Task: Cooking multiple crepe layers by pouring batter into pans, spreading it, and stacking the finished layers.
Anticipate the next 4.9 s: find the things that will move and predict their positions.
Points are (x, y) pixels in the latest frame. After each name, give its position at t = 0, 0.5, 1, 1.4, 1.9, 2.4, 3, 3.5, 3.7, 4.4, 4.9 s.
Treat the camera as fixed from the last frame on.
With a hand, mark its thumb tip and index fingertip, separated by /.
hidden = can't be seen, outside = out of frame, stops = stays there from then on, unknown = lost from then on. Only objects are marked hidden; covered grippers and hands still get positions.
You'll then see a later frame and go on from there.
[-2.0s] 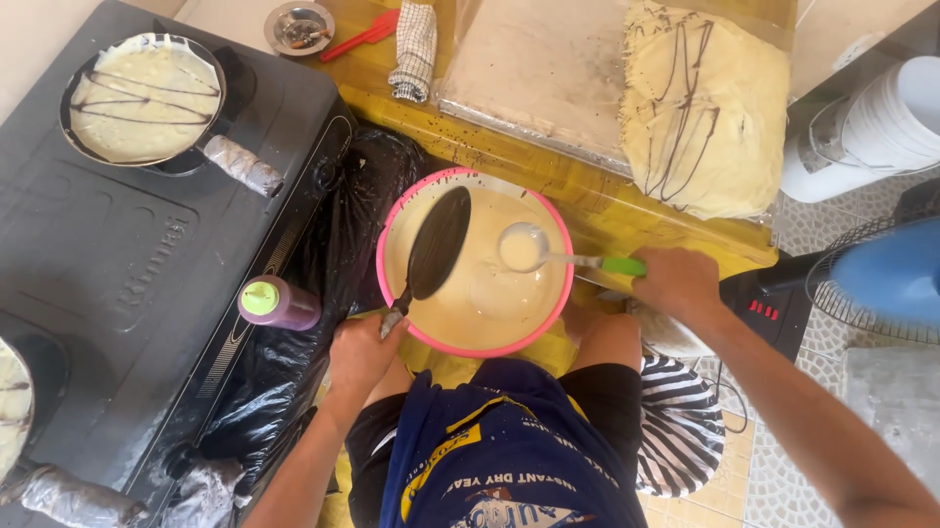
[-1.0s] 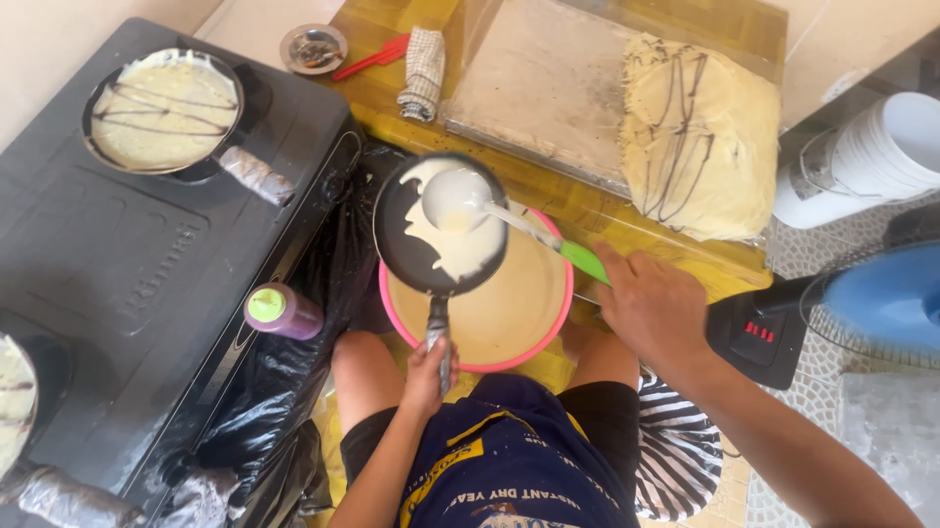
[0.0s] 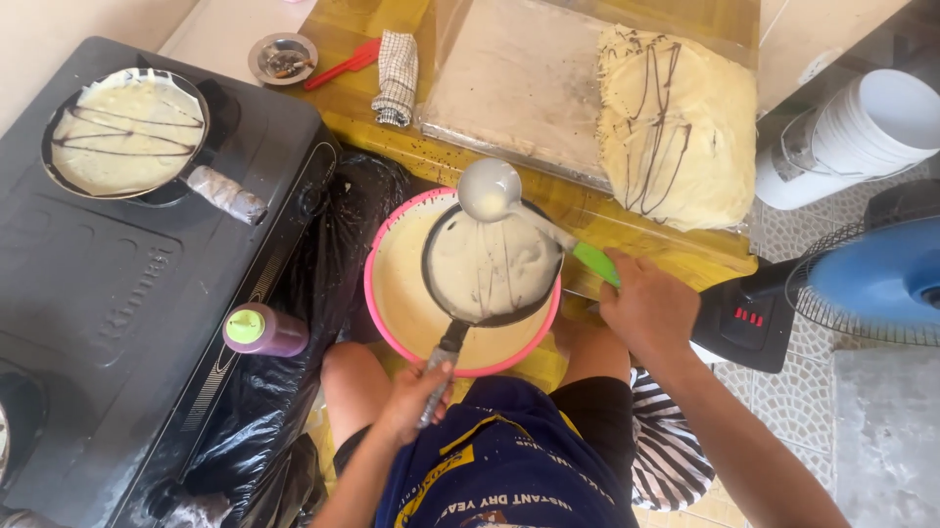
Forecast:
small black frying pan with wrapped handle: (492, 263) (484, 251) (418, 256) (441, 267) (468, 257) (429, 257) (421, 244) (401, 315) (390, 308) (394, 315) (407, 322)
metal ladle with green handle: (546, 229) (538, 228) (542, 296) (520, 240) (523, 215) (552, 223) (529, 328) (519, 340) (521, 302) (520, 323) (520, 339)
left hand: (450, 365)/(450, 383) (440, 358)/(440, 371) (384, 352)/(372, 374) (403, 359)/(399, 375) (423, 356)/(422, 369) (403, 359)/(392, 379) (424, 389)/(420, 387) (413, 433)/(406, 443) (403, 434)/(394, 452) (409, 444)/(401, 465) (419, 445)/(413, 466)
right hand: (609, 281)/(606, 249) (598, 287)/(604, 260) (589, 326)/(593, 308) (565, 295)/(579, 273) (571, 282)/(585, 261) (592, 281)/(609, 265) (549, 345)/(559, 353) (532, 345)/(507, 333) (538, 316)/(533, 318) (491, 348)/(489, 357) (547, 352)/(556, 378)

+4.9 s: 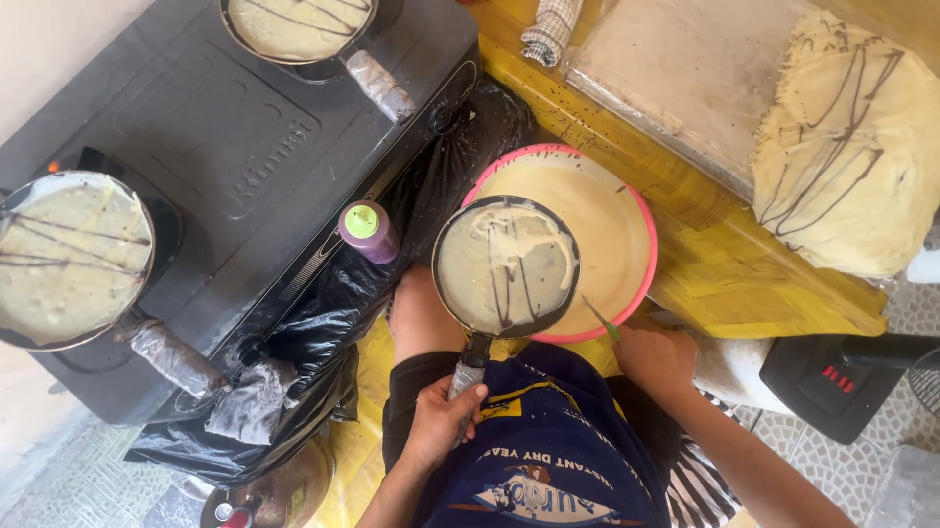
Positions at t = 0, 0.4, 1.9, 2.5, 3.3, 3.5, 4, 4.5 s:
small black frying pan with wrapped handle: (505, 267) (503, 264) outside stops
small black frying pan with wrapped handle: (298, 13) (298, 13) (688, 86) (687, 128) (936, 27) (798, 8) (123, 245) (456, 236)
metal ladle with green handle: (601, 320) (607, 324) (619, 332) stops
purple squeeze bottle with green cap: (370, 233) (370, 233) (370, 233) (370, 233) (370, 233) (370, 233) (373, 240) (553, 257)
left hand: (485, 386)/(474, 402) (486, 381)/(476, 392) (418, 49)/(434, 62) (447, 90)/(475, 109) (519, 322)/(525, 327) (605, 294)/(596, 270) (326, 380)/(309, 373) (449, 365)/(437, 389)
right hand: (631, 341)/(633, 369) (594, 316)/(631, 347) (764, 222)/(732, 236) (751, 266)/(719, 266) (919, 197)/outside (760, 202)/(793, 194) (368, 274)/(389, 205) (512, 269)/(536, 224)

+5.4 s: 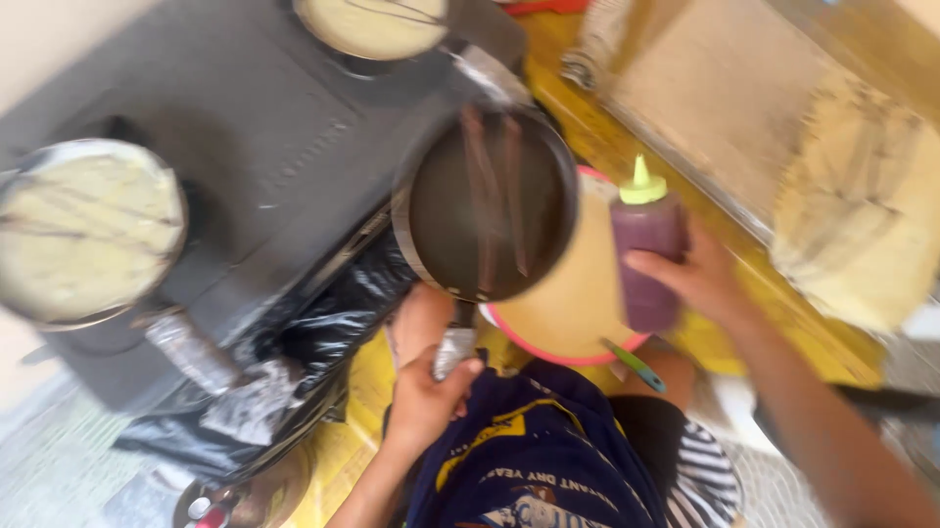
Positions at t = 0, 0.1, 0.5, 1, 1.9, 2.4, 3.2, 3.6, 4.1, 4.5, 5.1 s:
small black frying pan with wrapped handle: (486, 201) (375, 160) (241, 156) (434, 176) (596, 246) (608, 230) (652, 207) (677, 259) (666, 255) (618, 238) (670, 253)
metal ladle with green handle: (629, 361) (629, 361) (629, 361) (629, 361) (679, 311) (656, 270) (653, 273) (649, 260) (679, 251) (644, 314) (611, 346)
purple squeeze bottle with green cap: (648, 252) (555, 220) hidden hidden (414, 223) stops
left hand: (475, 362)/(466, 371) (426, 355)/(416, 364) (384, 378)/(374, 380) (455, 367)/(442, 364) (516, 308)/(483, 312) (530, 287)/(513, 309) (570, 297)/(566, 320) (572, 318)/(551, 338) (556, 331)/(543, 346) (508, 304)/(475, 300) (533, 306)/(496, 309)
right hand: (622, 262)/(641, 220) (532, 246)/(556, 195) (388, 240)/(392, 234) (530, 322)/(531, 308) (751, 363)/(752, 350) (734, 348)/(741, 324) (740, 360)/(754, 331) (712, 335)/(725, 316) (751, 348)/(764, 321) (699, 369)/(705, 352) (669, 380)/(661, 388)

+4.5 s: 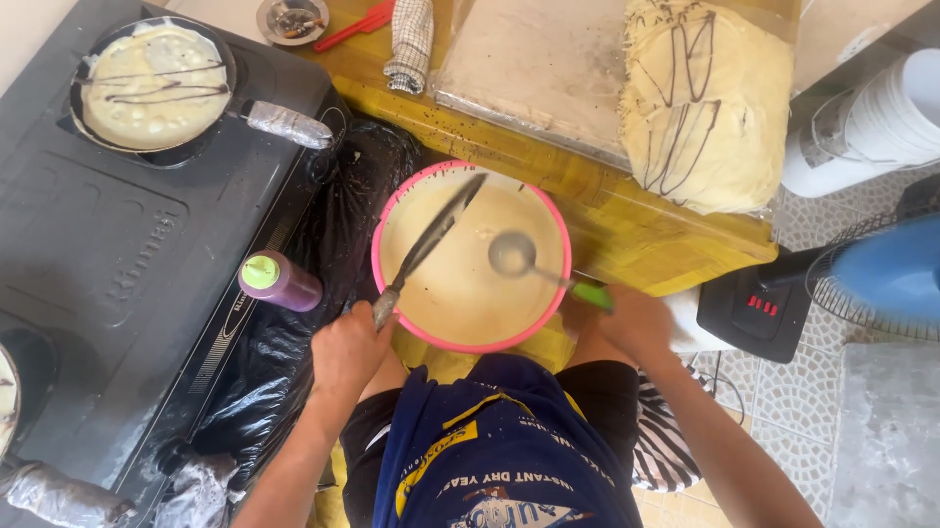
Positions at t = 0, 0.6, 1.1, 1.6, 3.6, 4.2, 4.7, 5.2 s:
small black frying pan with wrapped handle: (442, 229) (464, 228) (456, 242) (408, 225) hidden outside stops
small black frying pan with wrapped handle: (6, 399) (6, 399) (6, 399) (19, 364) (692, 25) (226, 234) (260, 328) (471, 279)
metal ladle with green handle: (552, 276) (532, 317) (523, 321) (546, 326) stops
purple squeeze bottle with green cap: (280, 282) (280, 282) (280, 282) (280, 282) (280, 282) (295, 268) (308, 256) (496, 292)
left hand: (398, 322)/(364, 331) (407, 317)/(371, 335) (431, 338)/(430, 361) (333, 383)/(341, 393) (387, 348)/(403, 382) (365, 401)/(314, 357) (269, 490)/(286, 522) (422, 405)/(419, 429)
right hand: (599, 311)/(604, 292) (571, 332)/(570, 342) (512, 336)/(516, 327) outside/(25, 501) (747, 133)/(770, 89) (360, 356)/(372, 383) (283, 278)/(309, 233) (472, 312)/(470, 288)

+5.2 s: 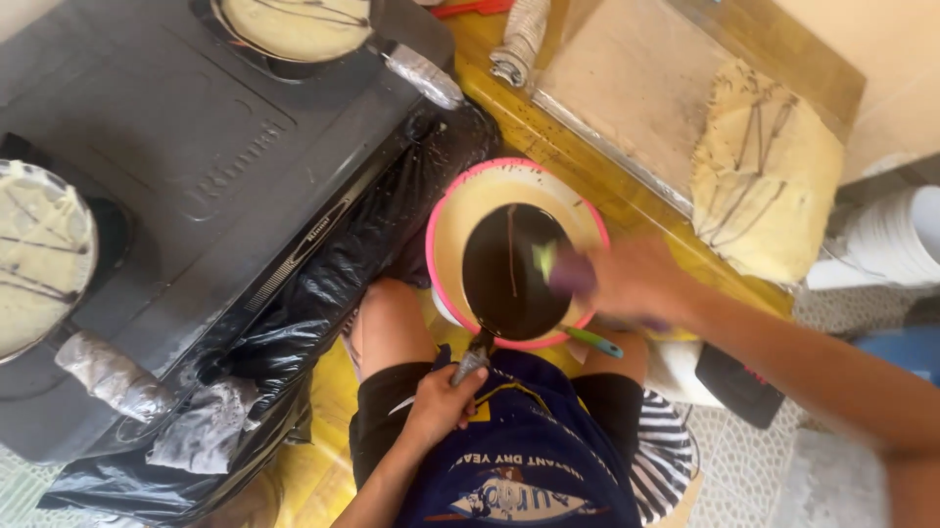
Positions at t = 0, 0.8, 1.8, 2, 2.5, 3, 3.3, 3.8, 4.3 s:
small black frying pan with wrapped handle: (519, 271) outside (485, 252) (497, 241) (527, 232) (507, 221) (524, 190) (562, 255) (570, 244)
metal ladle with green handle: (585, 337) hidden (605, 282) (639, 275) (622, 264) (626, 220) (638, 235) (624, 247) (644, 243)
purple squeeze bottle with green cap: (595, 282) (358, 231) (342, 244) stops
left hand: (483, 370)/(473, 393) (223, 436)/(262, 443) (447, 338)/(431, 364) (452, 318)/(419, 337) (481, 289)/(469, 314) (459, 295)/(461, 325) (499, 300)/(503, 321) (515, 295)/(500, 328) (509, 325)/(501, 349)
right hand: (574, 293)/(567, 272) (342, 264)/(360, 208) (638, 298)/(636, 299) (689, 303)/(688, 298) (670, 312)/(673, 292) (678, 276)/(681, 258) (702, 301)/(702, 281) (662, 302)/(667, 279) (683, 309)/(693, 285)

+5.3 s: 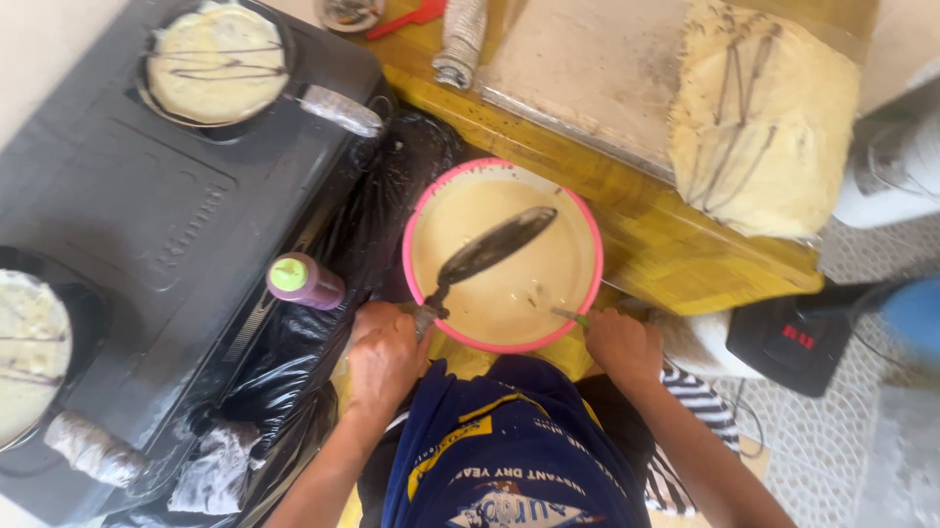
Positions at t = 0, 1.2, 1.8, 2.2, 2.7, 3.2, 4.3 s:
small black frying pan with wrapped handle: (216, 65) (223, 39) (532, 83) (669, 112) (776, 78) (424, 130) (453, 281)
small black frying pan with wrapped handle: (496, 246) (383, 161) (210, 63) (214, 75) stops
metal ladle with green handle: (567, 314) (587, 329) stops
purple squeeze bottle with green cap: (305, 282) (305, 282) (305, 282) (305, 282) (305, 282) (305, 282) (515, 286)
left hand: (434, 328)/(402, 338) (385, 263)/(397, 313) (287, 112)/(318, 126) (351, 198)/(407, 214) (469, 349)/(480, 360) (555, 306)/(518, 260) (439, 395)/(427, 414)
right hand: (607, 334)/(601, 345) (299, 86)/(305, 92) (607, 202)/(576, 202) (704, 235)/(678, 224) (806, 196)/(829, 155) (537, 292)/(543, 266) (495, 318)/(509, 260)

